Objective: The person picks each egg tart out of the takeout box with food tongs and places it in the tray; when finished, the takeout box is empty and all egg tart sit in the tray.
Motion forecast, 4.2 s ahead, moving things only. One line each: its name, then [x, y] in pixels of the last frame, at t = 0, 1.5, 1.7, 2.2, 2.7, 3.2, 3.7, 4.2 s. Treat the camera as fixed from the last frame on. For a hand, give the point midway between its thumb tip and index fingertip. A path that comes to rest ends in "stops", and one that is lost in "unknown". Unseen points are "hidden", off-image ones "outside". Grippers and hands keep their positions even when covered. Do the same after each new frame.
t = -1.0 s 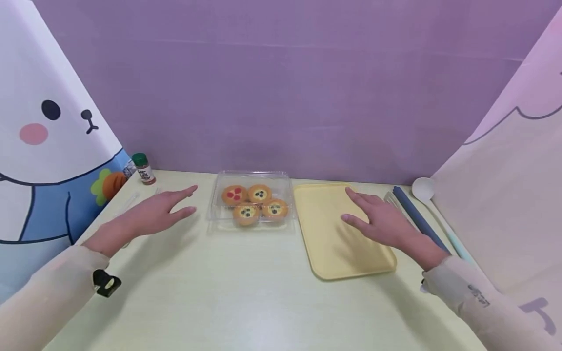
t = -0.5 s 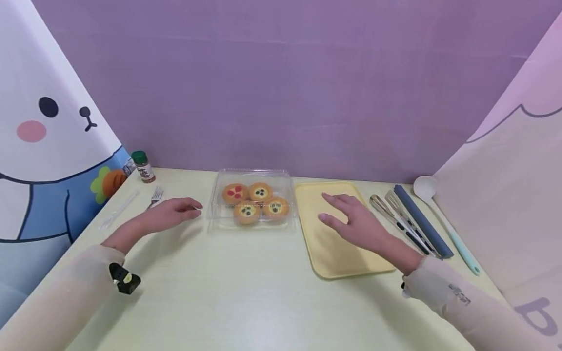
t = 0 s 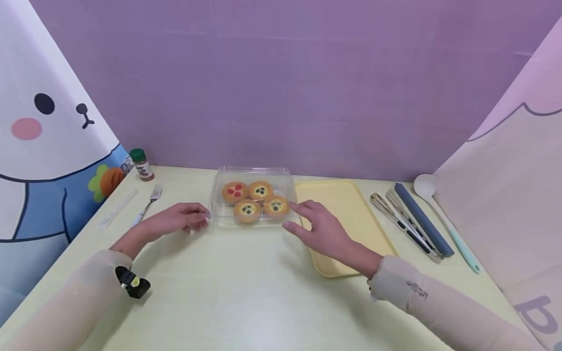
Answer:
right hand: [284, 215] [229, 219] [224, 220] [214, 220] [214, 220] [216, 219] [217, 206] [220, 183]

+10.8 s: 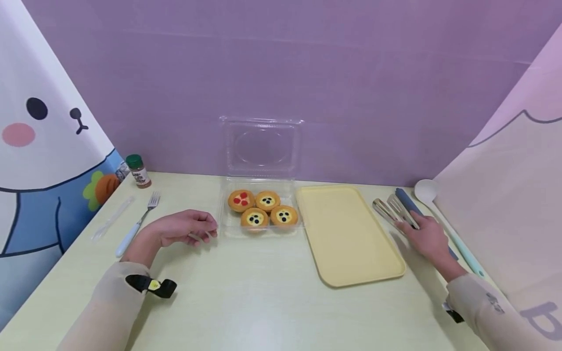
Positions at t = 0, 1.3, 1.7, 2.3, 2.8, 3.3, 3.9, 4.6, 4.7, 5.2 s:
metal food tongs: [405, 221] [405, 224] [405, 223] [407, 217] [394, 212] [360, 206] [327, 206] [287, 199] [283, 198] [273, 196]
right hand: [403, 216] [407, 230] [408, 234] [412, 221] [397, 216] [365, 211] [332, 211] [292, 202] [287, 200] [276, 197]

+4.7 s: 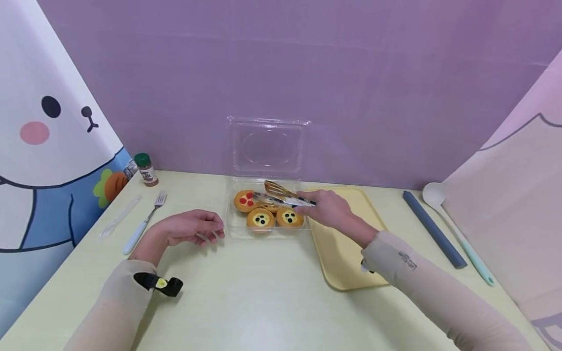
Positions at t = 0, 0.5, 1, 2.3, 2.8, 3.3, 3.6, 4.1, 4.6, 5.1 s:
metal food tongs: [290, 199] [280, 197] [277, 196] [270, 197] stops
right hand: [293, 201] [282, 198] [279, 198] [271, 200] stops

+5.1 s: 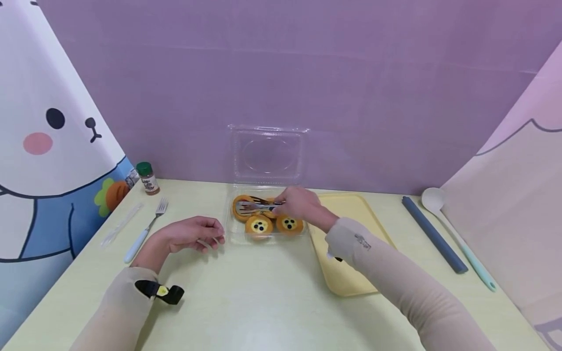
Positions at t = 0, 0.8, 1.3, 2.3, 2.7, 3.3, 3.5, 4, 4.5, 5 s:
metal food tongs: [270, 206] [274, 199] [286, 194] [339, 199] [354, 204] [350, 216] [348, 217] [345, 216] [349, 213] [354, 210]
egg tart with red berries: [244, 208] [246, 198] [256, 190] [310, 189] [325, 193] [327, 208] stops
right hand: [271, 209] [276, 203] [291, 199] [345, 205] [359, 210] [358, 222] [355, 222] [353, 221] [354, 217] [357, 214]

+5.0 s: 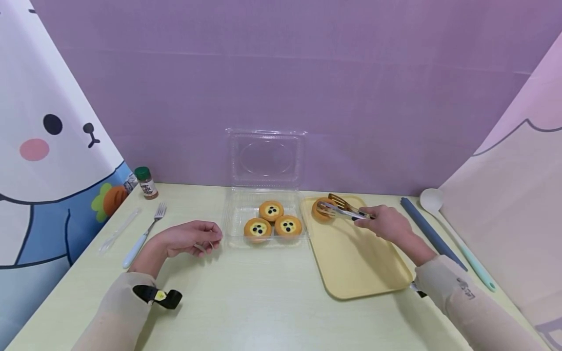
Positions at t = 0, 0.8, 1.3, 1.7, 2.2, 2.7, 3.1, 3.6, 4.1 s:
metal food tongs: [352, 212] [351, 212] [349, 213] [350, 213] [350, 212] [351, 211] [348, 203] [330, 208] [312, 208]
right hand: [356, 216] [356, 217] [355, 218] [355, 218] [355, 216] [357, 215] [353, 208] [335, 211] [315, 211]

